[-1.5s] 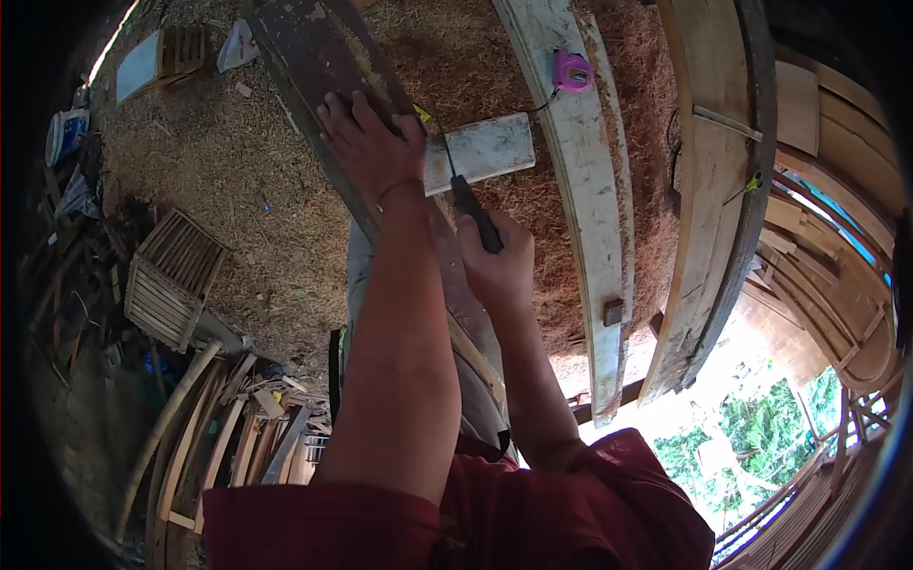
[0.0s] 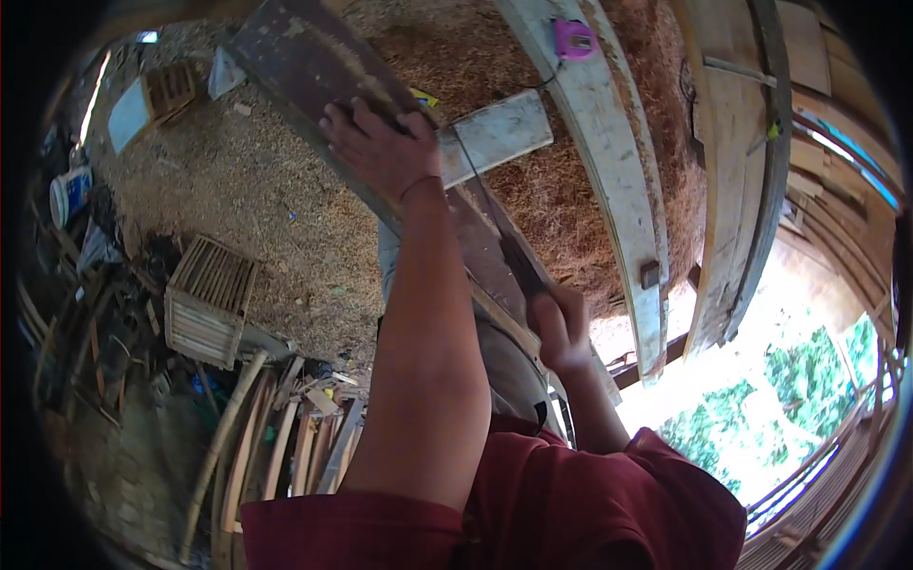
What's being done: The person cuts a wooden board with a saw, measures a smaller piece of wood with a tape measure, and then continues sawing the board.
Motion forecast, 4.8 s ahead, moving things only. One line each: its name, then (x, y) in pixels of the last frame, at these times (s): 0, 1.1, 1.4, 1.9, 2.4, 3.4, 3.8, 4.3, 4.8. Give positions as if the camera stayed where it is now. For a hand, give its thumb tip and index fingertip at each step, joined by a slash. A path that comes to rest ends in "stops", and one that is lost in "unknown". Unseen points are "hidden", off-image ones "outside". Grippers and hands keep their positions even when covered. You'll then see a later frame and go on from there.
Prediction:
hand saw with black handle: (501, 237) (489, 209) (504, 243) (475, 182) (493, 209) (476, 167) (477, 164) (505, 233) (476, 175)
right hand: (539, 293)/(533, 312) (515, 268)/(513, 277) (530, 308)/(530, 312) (513, 244)/(508, 254) (530, 270)/(525, 287) (510, 228)/(510, 234) (506, 232)/(507, 243) (524, 295)/(524, 293) (516, 253)/(513, 259)

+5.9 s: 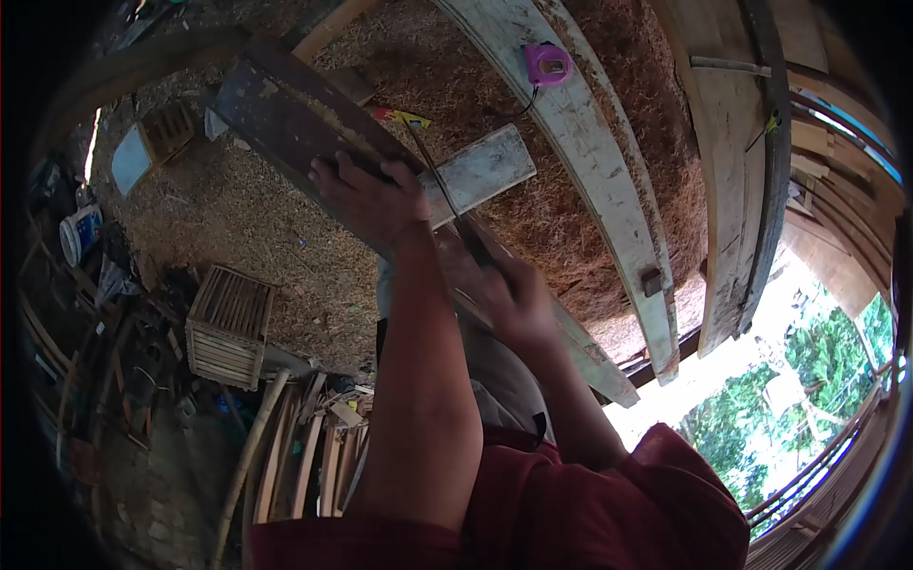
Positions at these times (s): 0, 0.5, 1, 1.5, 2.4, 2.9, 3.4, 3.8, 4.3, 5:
hand saw with black handle: (456, 215) (457, 221) (492, 288) (460, 218) (484, 266) (480, 263) (472, 234) (470, 244) (485, 276) (485, 278)
right hand: (491, 272)/(492, 268) (495, 286)/(494, 308) (518, 352)/(523, 362) (499, 290)/(498, 285) (514, 334)/(520, 338) (514, 330)/(517, 338) (497, 292)/(502, 308) (494, 309)/(493, 314) (515, 335)/(514, 344) (512, 343)/(512, 349)

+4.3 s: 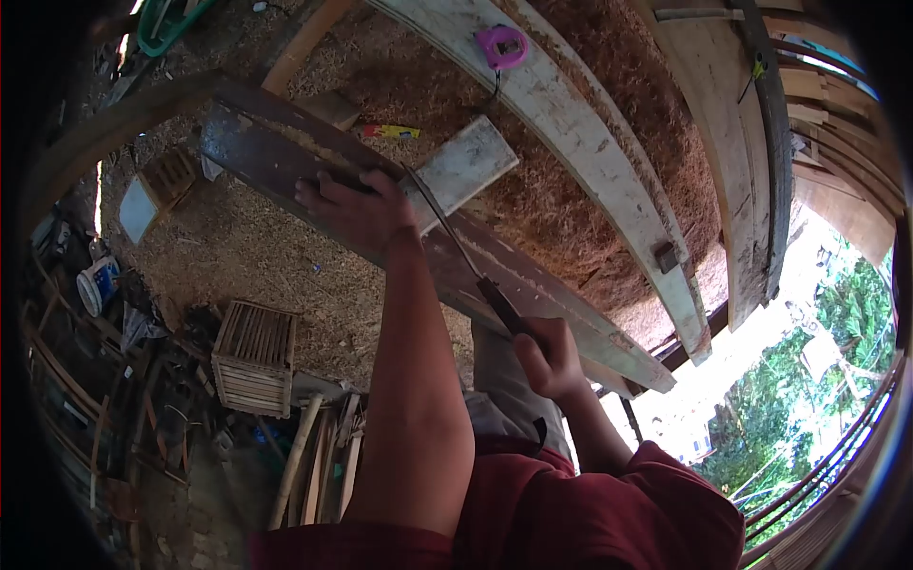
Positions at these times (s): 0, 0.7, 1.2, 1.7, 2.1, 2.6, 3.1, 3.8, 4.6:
hand saw with black handle: (475, 271) (474, 272) (446, 225) (452, 234) (446, 230) (473, 264) (451, 237) (462, 245) (451, 225)
right hand: (513, 328)/(515, 338) (509, 337)/(513, 343) (493, 290)/(495, 301) (488, 294)/(490, 302) (482, 289)/(483, 295) (508, 330)/(508, 333) (485, 291)/(490, 301) (505, 313)/(507, 321) (483, 288)/(490, 298)

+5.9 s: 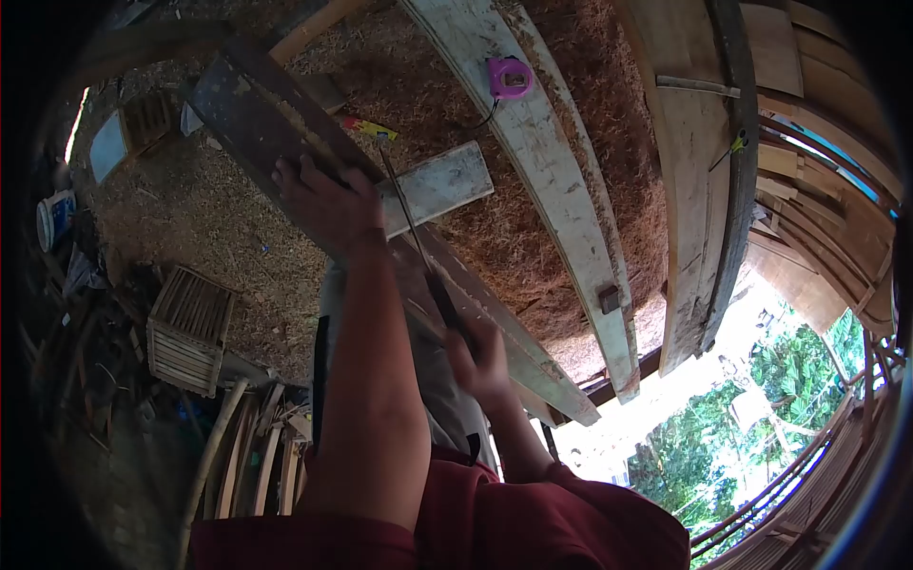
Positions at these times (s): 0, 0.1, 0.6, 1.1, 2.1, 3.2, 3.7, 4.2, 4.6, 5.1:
hand saw with black handle: (425, 264) (436, 284) (427, 255) (413, 230) (416, 241) (416, 226) (416, 235) (434, 288) (438, 288) (420, 246)
right hand: (447, 332)/(453, 338) (462, 353)/(469, 360) (459, 310)/(456, 325) (444, 292)/(444, 310) (446, 300)/(448, 322) (443, 282)/(447, 298) (434, 305)/(439, 317) (452, 354)/(458, 355) (460, 348)/(457, 351) (443, 310)/(442, 317)

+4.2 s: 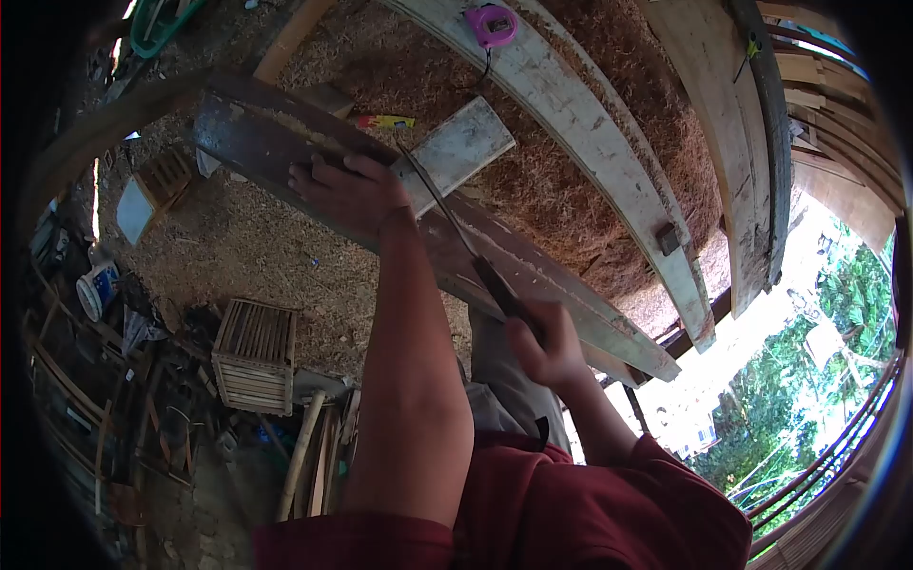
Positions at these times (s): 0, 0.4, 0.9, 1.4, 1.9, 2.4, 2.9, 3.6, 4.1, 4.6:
hand saw with black handle: (471, 252) (474, 252) (446, 212) (438, 198) (475, 251) (473, 242) (436, 200) (450, 212) (453, 217) (483, 268)
short white wooden board: (451, 155) (451, 155) (449, 155) (449, 155) (441, 160) (433, 160) (436, 160) (451, 156) stops
right hand: (502, 319)/(510, 320) (509, 311)/(509, 316) (483, 274)/(485, 282) (474, 251)/(480, 265) (516, 307)/(524, 329) (518, 291)/(528, 318) (472, 241)/(483, 269) (490, 263)/(490, 270) (489, 282)/(494, 291) (524, 335)/(533, 347)

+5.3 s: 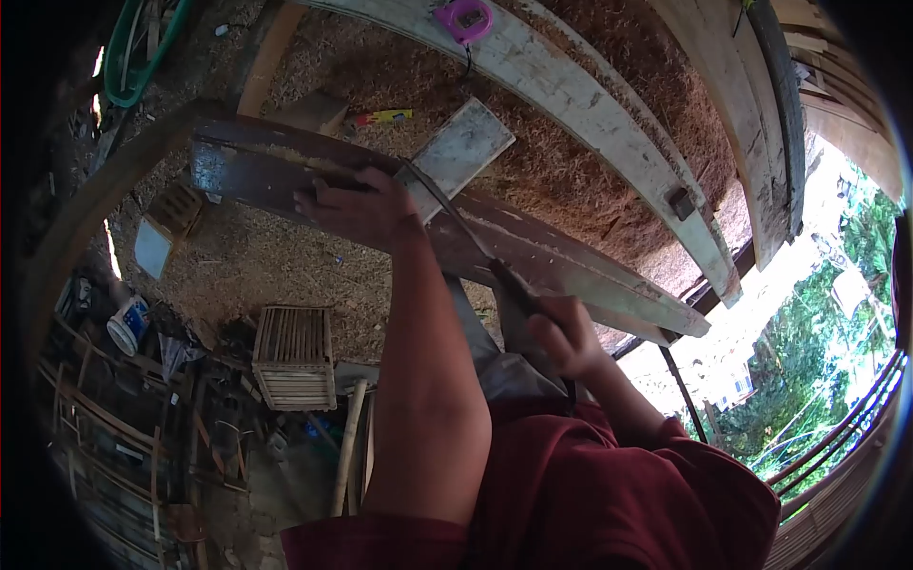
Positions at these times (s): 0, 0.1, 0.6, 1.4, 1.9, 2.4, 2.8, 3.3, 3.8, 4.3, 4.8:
hand saw with black handle: (485, 254) (458, 222) (448, 208) (488, 271) (461, 228) (465, 232) (480, 257) (470, 239) (455, 212) (418, 201) (430, 256)
short white wooden board: (452, 158) (453, 158) (454, 157) (452, 158) (452, 158) (452, 160) (452, 160) (454, 158) (462, 171) (462, 173) (448, 185)
left hand: (355, 173)/(315, 181) (356, 171)/(315, 181) (355, 170)/(315, 184) (357, 170)/(312, 184) (355, 172)/(314, 184) (356, 172)/(314, 187) (354, 172)/(314, 186) (354, 174)/(314, 183) (356, 173)/(320, 176) (364, 175)/(331, 167) (363, 176)/(330, 170)
right hand: (526, 323)/(535, 330) (500, 283)/(509, 292) (489, 266)/(501, 277) (529, 338)/(539, 342) (495, 280)/(505, 291) (509, 291)/(514, 300) (520, 304)/(529, 311) (514, 297)/(523, 307) (488, 268)/(501, 283) (412, 189)/(438, 239) (473, 301)/(476, 313)

